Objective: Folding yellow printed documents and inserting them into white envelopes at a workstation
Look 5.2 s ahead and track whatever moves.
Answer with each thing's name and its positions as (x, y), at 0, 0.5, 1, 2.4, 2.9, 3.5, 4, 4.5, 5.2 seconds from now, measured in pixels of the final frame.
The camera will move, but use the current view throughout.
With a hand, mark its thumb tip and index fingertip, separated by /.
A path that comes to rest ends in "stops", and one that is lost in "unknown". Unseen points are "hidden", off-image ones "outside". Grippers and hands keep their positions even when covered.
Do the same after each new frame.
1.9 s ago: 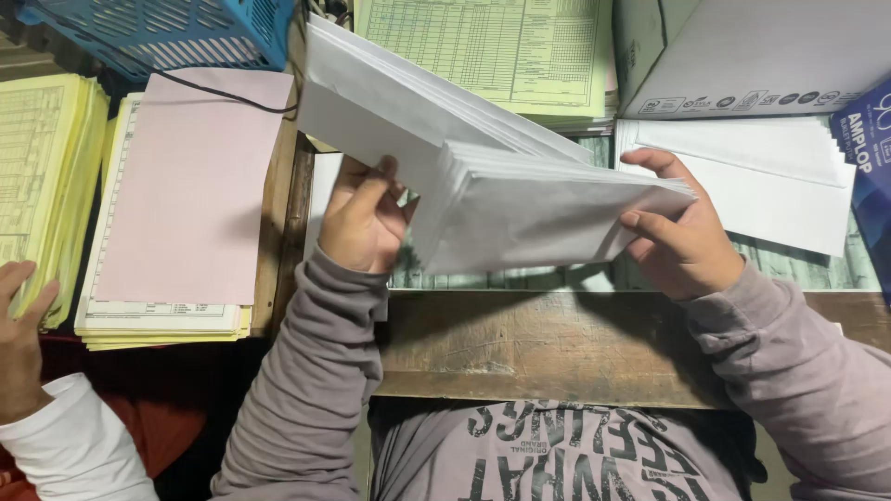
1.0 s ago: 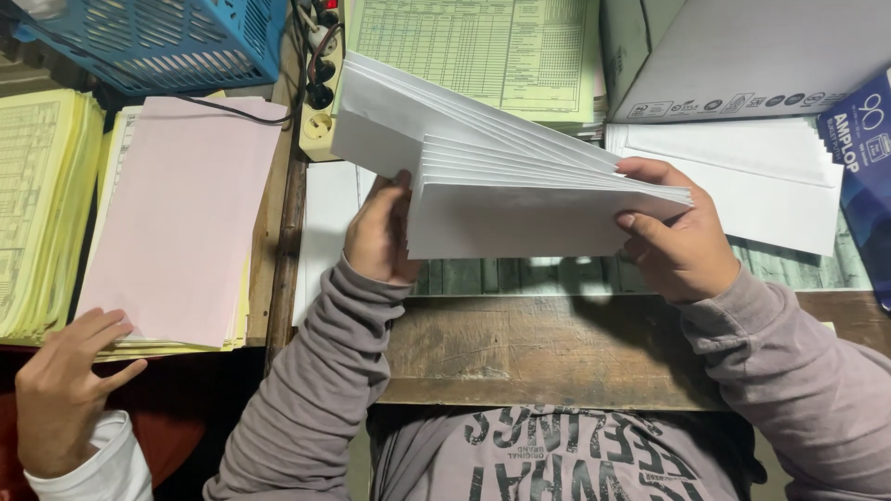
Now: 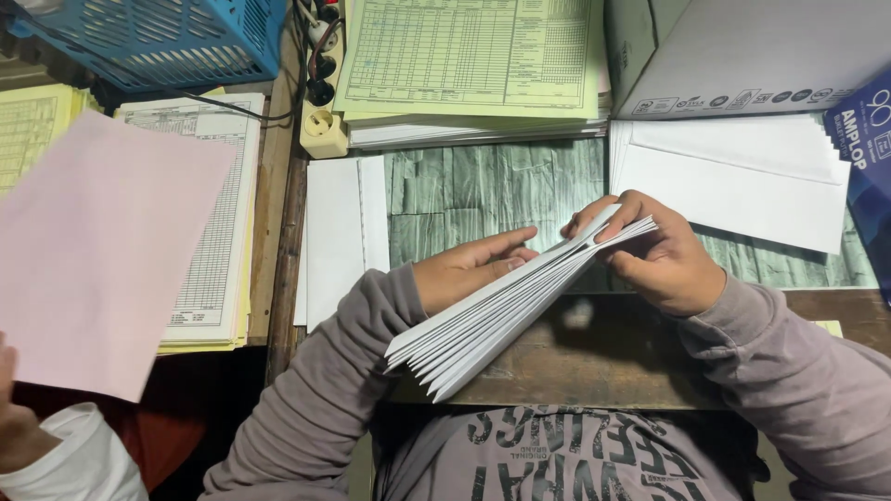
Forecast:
thick stack of white envelopes: (508, 303) (561, 196) (544, 202) (546, 217) (546, 211) (543, 209) (544, 197) (541, 200) (542, 205)
left hand: (513, 262)/(532, 227) (417, 218)/(426, 151) (482, 217)/(421, 153) (494, 239)/(469, 200) (469, 235)/(454, 183) (465, 235)/(449, 197) (447, 224)/(426, 200) (439, 216)/(429, 213) (446, 219)/(438, 221)
right hand: (603, 253)/(604, 241) (657, 193)/(676, 185) (631, 208)/(680, 147) (658, 192)/(647, 186) (626, 222)/(646, 173) (614, 232)/(652, 176) (616, 231)/(626, 191) (612, 229)/(622, 195) (616, 236)/(620, 204)

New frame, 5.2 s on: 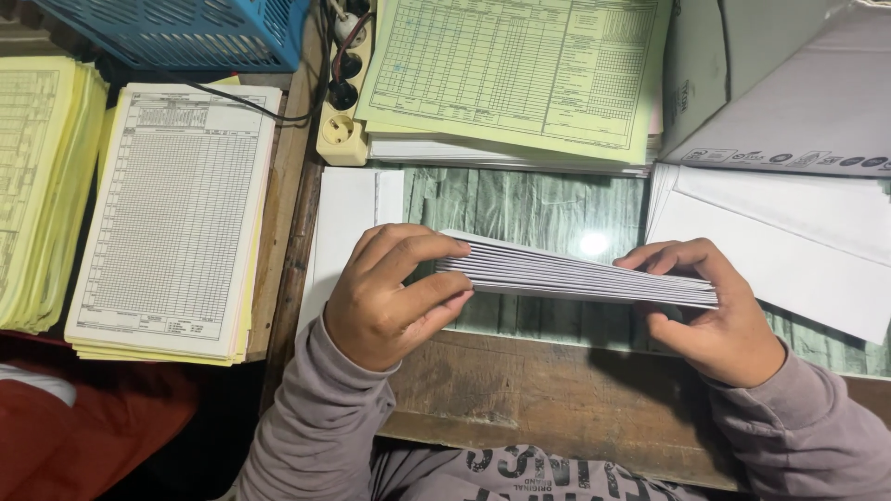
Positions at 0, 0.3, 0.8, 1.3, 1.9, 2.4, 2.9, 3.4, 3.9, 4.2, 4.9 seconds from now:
left hand: (470, 283)/(461, 287) (469, 285)/(459, 286) (459, 283)/(437, 298) (460, 287)/(439, 294) (454, 283)/(439, 279) (457, 283)/(440, 283) (451, 282)/(443, 285) (453, 282)/(445, 270) (453, 282)/(442, 280) (452, 280)/(442, 281) (454, 283)/(443, 273)

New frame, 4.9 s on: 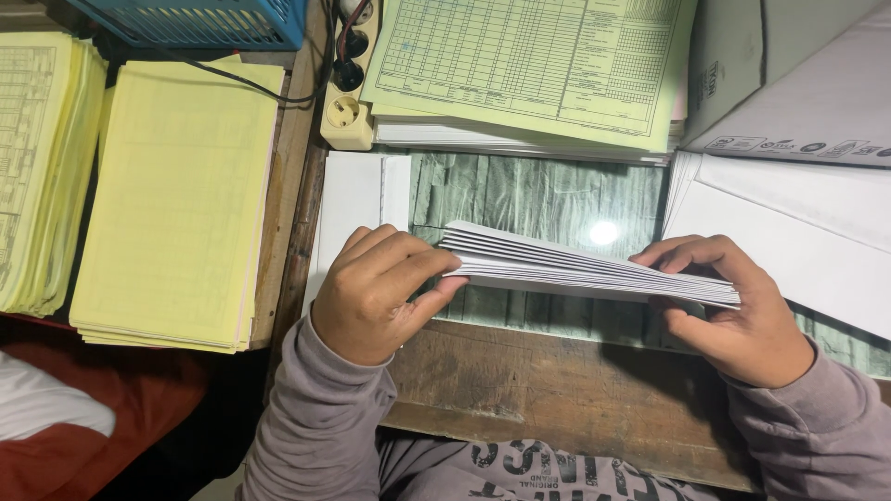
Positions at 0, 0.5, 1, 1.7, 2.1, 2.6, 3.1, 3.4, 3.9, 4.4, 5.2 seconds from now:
thick stack of white envelopes: (588, 270) (589, 269) (590, 270) (590, 271) (590, 270) (589, 270) (590, 275) (591, 278) (591, 276) (586, 290) (608, 346)
left hand: (462, 275)/(451, 264) (461, 270)/(450, 271) (461, 275)/(455, 257) (463, 271)/(450, 254) (461, 272)/(456, 239) (461, 275)/(457, 243) (462, 278)/(458, 262) (464, 274)/(455, 259) (461, 271)/(452, 259) (443, 296)/(436, 300) (477, 324)/(483, 310)
right hand: (662, 307)/(669, 273) (663, 306)/(670, 273) (661, 308)/(670, 273) (665, 306)/(669, 273) (663, 306)/(668, 273) (663, 306)/(668, 273) (665, 308)/(669, 271) (665, 308)/(670, 272) (666, 309)/(667, 273) (689, 331)/(668, 264) (744, 328)/(636, 282)

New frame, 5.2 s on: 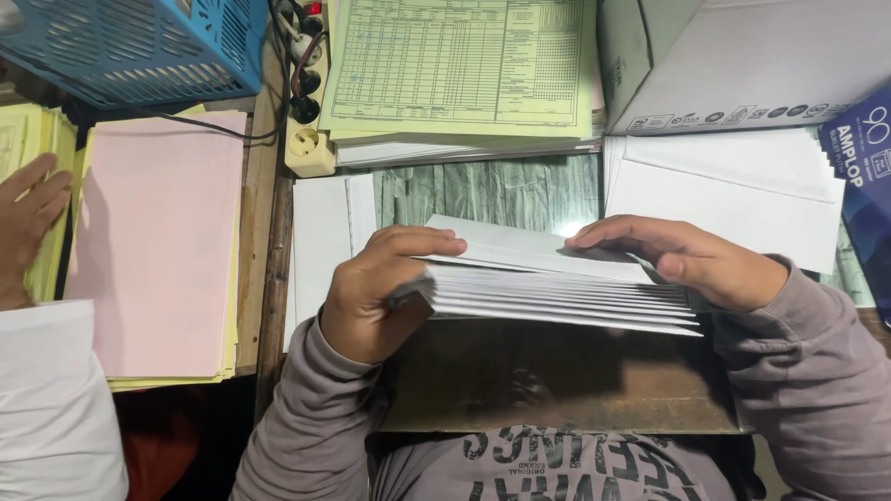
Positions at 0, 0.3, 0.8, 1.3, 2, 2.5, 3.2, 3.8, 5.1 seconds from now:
thick stack of white envelopes: (554, 298) (495, 182) (622, 191) (692, 192) (691, 203) (685, 209) (652, 217) (627, 196) (553, 242)
pair of white envelopes: (536, 248) (560, 271) (535, 302) (518, 274) (527, 294) (427, 264) (357, 280) (340, 290) (340, 290)
left hand: (433, 292)/(440, 283) (359, 235)/(341, 187) (488, 274)/(492, 245) (542, 370)/(531, 231) (518, 362)/(494, 244) (451, 321)/(369, 225) (395, 307)/(311, 246) (589, 392)/(504, 219) (478, 254)/(468, 228)
right hand: (661, 260)/(578, 247) (717, 237)/(614, 218) (636, 249)/(611, 219) (691, 231)/(666, 189) (717, 206)/(701, 205) (710, 209)/(690, 198) (688, 214)/(660, 196) (644, 233)/(625, 178) (630, 251)/(626, 214)

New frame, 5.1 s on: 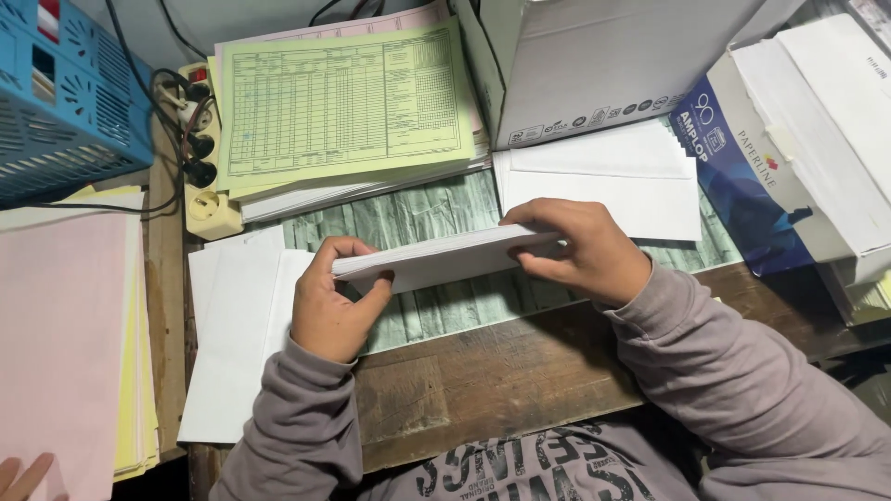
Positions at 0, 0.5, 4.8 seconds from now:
left hand: (385, 283)/(369, 260) (387, 271)/(365, 240) (462, 328)/(478, 312)
right hand: (516, 254)/(505, 222) (520, 242)/(521, 177) unknown

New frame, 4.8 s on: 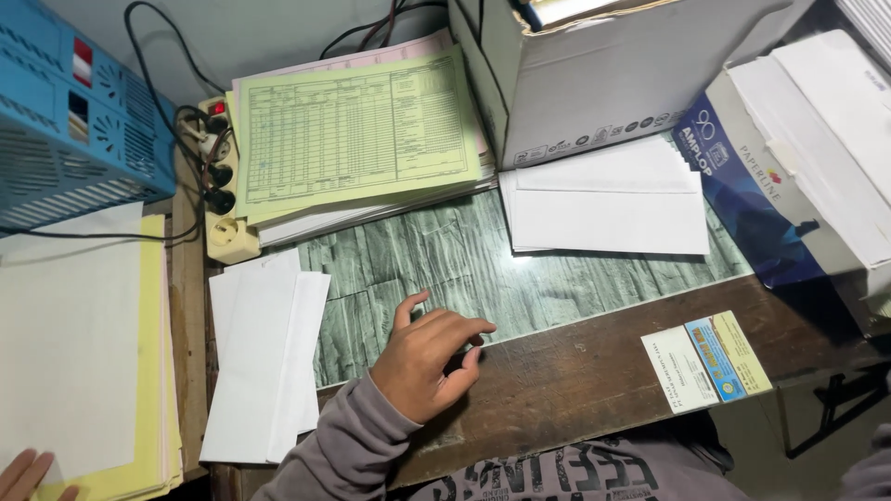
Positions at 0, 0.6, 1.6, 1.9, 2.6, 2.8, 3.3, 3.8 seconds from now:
pair of white envelopes: (265, 365) (265, 365) (263, 344) (259, 346) (255, 355) stops
yellow-green printed form: (356, 135) (356, 135) (356, 135) (356, 135) (356, 135) (356, 135) (349, 151) (355, 161)
left hand: (475, 351)/(490, 335) (460, 365)/(420, 381) (293, 320)/(193, 303) (314, 317)/(215, 300) (450, 335)/(419, 346) (451, 344)/(420, 354) (436, 328)/(429, 308) (431, 304)/(421, 256)

